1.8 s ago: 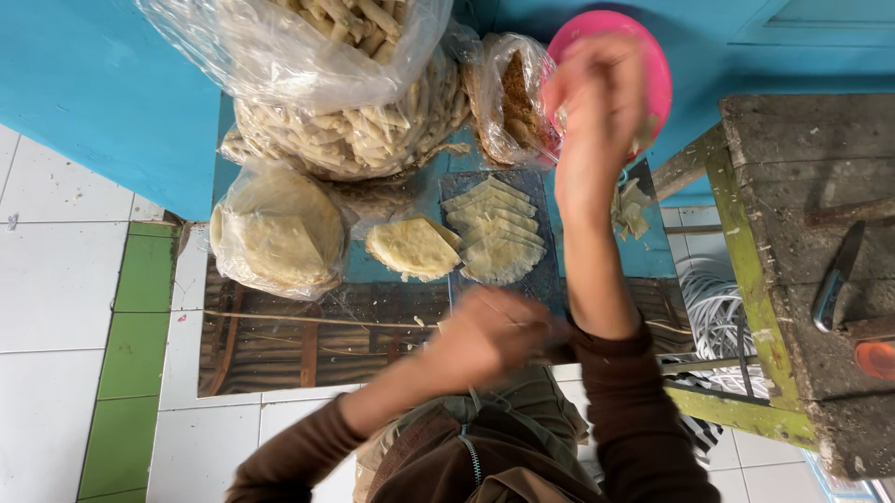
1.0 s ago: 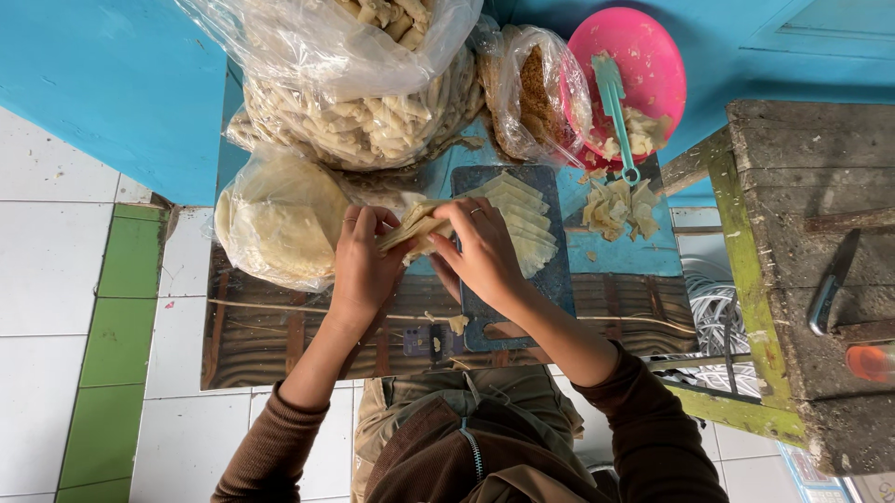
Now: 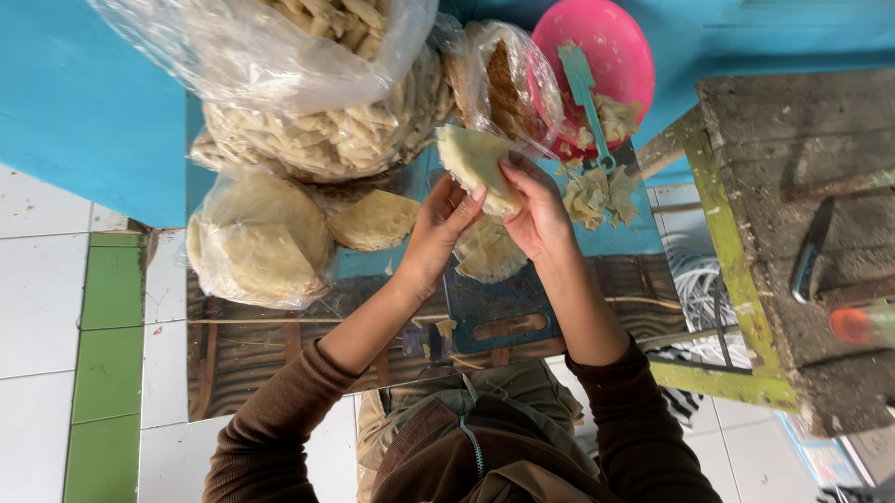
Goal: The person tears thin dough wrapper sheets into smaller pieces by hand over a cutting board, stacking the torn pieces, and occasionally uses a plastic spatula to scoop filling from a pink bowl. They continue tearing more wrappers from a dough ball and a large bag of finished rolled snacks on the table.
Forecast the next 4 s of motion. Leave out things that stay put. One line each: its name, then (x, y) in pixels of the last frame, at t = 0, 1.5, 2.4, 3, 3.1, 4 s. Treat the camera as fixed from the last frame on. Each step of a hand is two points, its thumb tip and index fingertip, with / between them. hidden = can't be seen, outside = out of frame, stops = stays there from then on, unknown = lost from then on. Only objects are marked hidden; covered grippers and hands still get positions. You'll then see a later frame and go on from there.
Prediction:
stack of wedge-shaped dough wrappers: (477, 168) (552, 130) (475, 179) (455, 182) stops
left hand: (479, 195)/(467, 166) (593, 403)/(606, 359) (457, 201)/(462, 183) (465, 219)/(459, 197) (463, 216)/(456, 195) (459, 207)/(451, 193)
right hand: (512, 163)/(502, 152) (577, 137)/(561, 130) (502, 171)/(503, 154) (471, 208)/(480, 195) (473, 208)/(477, 197) (475, 199)/(473, 192)

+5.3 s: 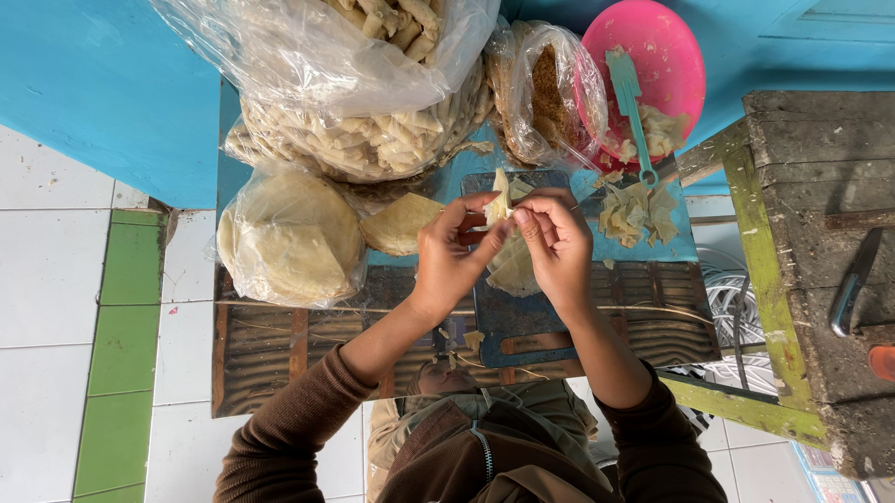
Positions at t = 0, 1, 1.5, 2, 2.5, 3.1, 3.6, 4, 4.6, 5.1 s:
stack of wedge-shaped dough wrappers: (499, 200) (475, 194) (492, 227) (472, 223) (484, 211) (524, 238) (512, 244) (500, 243) (496, 239) (483, 239)
thin dough wrapper sheet: hidden (594, 181) (523, 231) (521, 286) (528, 287) (520, 300) (520, 300) (520, 300) (520, 300) hidden
thin dough wrapper sheet: hidden hidden hidden hidden hidden hidden (535, 263) (554, 248) (520, 269) (515, 300)
left hand: (502, 225)/(494, 200) (436, 203)/(448, 191) (468, 226)/(474, 217) (441, 214)/(446, 206) (460, 213)/(462, 212) (509, 258)/(517, 247) (516, 255)/(518, 244) (488, 234)/(494, 228) (478, 237)/(484, 217) (455, 233)/(443, 198)
right hand: (521, 217)/(520, 211) (647, 186)/(642, 177) (534, 231)/(540, 202) (543, 279)/(547, 273) (544, 273)/(565, 257) (521, 264)/(539, 252) (559, 252)/(552, 247) (583, 245)/(574, 238) (533, 289)/(540, 267) (535, 293)/(537, 284)

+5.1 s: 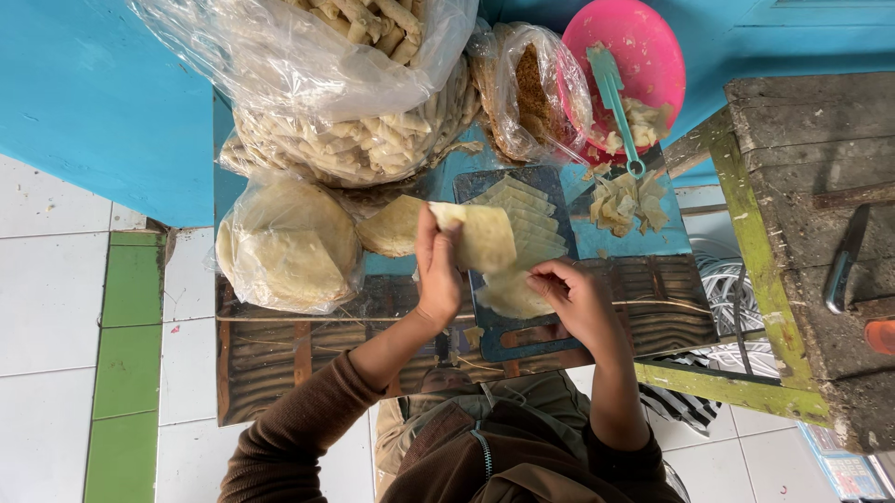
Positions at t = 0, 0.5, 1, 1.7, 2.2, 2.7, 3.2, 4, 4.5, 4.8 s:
stack of wedge-shaped dough wrappers: (478, 233) (481, 225) (521, 241) (541, 251) (541, 251) (502, 244) (482, 226) (504, 269) (475, 233) (473, 232)
thin dough wrapper sheet: hidden hidden hidden hidden hidden (543, 252) (600, 248) (529, 292) (534, 300) (515, 305)
left hand: (451, 228)/(438, 195) (457, 218)/(454, 198) (507, 257)/(515, 255) (523, 289)/(543, 272) (534, 291)/(535, 261) (488, 231)/(491, 240) (447, 220)/(456, 220) (494, 246)/(491, 251) (453, 212)/(453, 220) (450, 209)/(450, 219)
right hand: (533, 283)/(533, 275) (532, 271)/(544, 256) (521, 263)/(540, 245) (572, 279)/(577, 268) (556, 272)/(562, 259) (577, 246)/(569, 241) (649, 251)/(639, 237) (542, 286)/(543, 283) (544, 305)/(542, 289) (530, 281)/(540, 261)

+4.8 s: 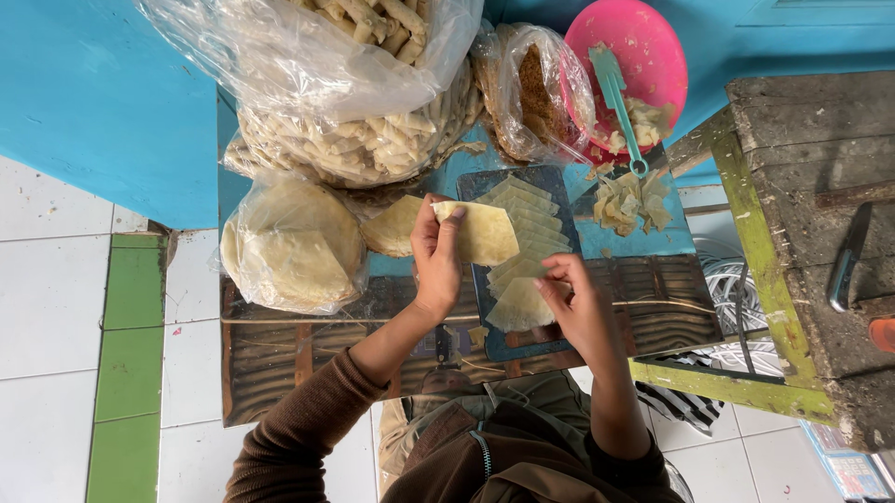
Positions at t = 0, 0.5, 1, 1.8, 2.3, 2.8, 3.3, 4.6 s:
stack of wedge-shaped dough wrappers: (480, 232) (480, 228) (485, 231) (529, 240) (500, 222) (504, 240) (487, 233) (473, 227)
thin dough wrapper sheet: hidden hidden hidden hidden hidden (547, 241) (574, 246) (525, 304)
left hand: (457, 209)/(457, 219) (457, 209)/(458, 217) (460, 209)/(464, 215) (520, 248)/(527, 244) (488, 225)/(500, 222) (482, 227)/(493, 229) (439, 219)/(453, 221) (442, 204)/(449, 214)
right hand: (537, 281)/(547, 261) (529, 314)/(534, 292) (543, 280)/(555, 260) (537, 260)/(551, 246) (591, 244)/(585, 235) (568, 242)/(571, 236) (622, 245)/(621, 237) (546, 297)/(552, 291)

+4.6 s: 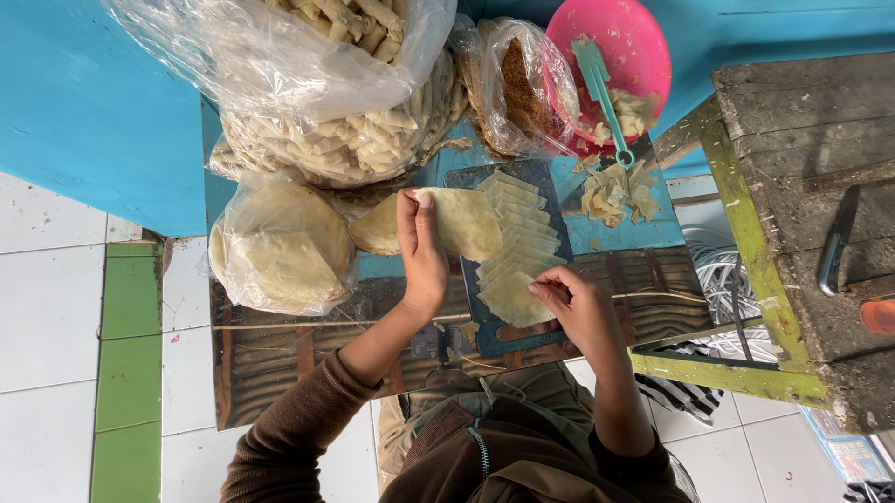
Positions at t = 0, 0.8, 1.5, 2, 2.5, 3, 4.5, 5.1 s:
stack of wedge-shaped dough wrappers: (463, 222) (425, 233) (432, 226) stops
thin dough wrapper sheet: (517, 298) (521, 294) (551, 292) stops
teal plastic spatula: (598, 95) (598, 95) (598, 95) (598, 95) (612, 79) (678, 54) (657, 109) (690, 86)
left hand: (424, 199)/(433, 210) (397, 201)/(390, 191) unknown
right hand: (534, 290)/(540, 283) (540, 288)/(557, 262) (647, 265)/(667, 248) (704, 122)/(711, 117) (645, 92)/(666, 86) (725, 46)/(728, 48) (689, 100)/(688, 96) (728, 92)/(727, 80)

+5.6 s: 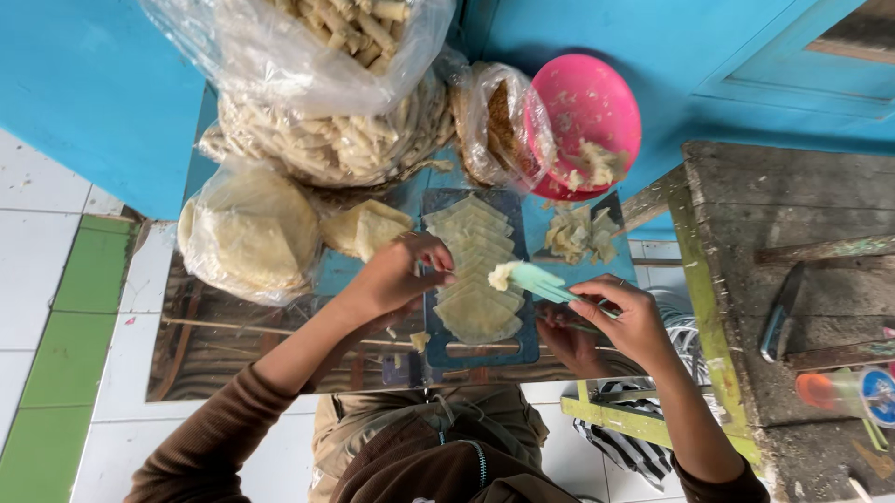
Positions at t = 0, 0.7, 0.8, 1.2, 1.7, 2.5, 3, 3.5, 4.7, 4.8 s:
teal plastic spatula: (557, 291) (588, 244) (578, 242) (564, 212) (582, 215) (610, 190) (587, 183) stops
left hand: (451, 280)/(445, 264) (495, 267)/(494, 255) (528, 271)/(528, 257) (556, 240)/(554, 238) (545, 246)/(554, 205) (623, 154)/(621, 169) (592, 425)/(614, 391) (560, 448)/(565, 404) (458, 315)/(453, 243) (458, 315)/(452, 242)
right hand: (577, 304)/(575, 289) (597, 264)/(598, 247) (577, 272)/(585, 254) (594, 254)/(629, 227) (600, 229)/(640, 190) (660, 241)/(715, 205) (697, 191)/(676, 166) (631, 179)/(613, 153) (519, 291)/(486, 286) (526, 287)/(467, 290)

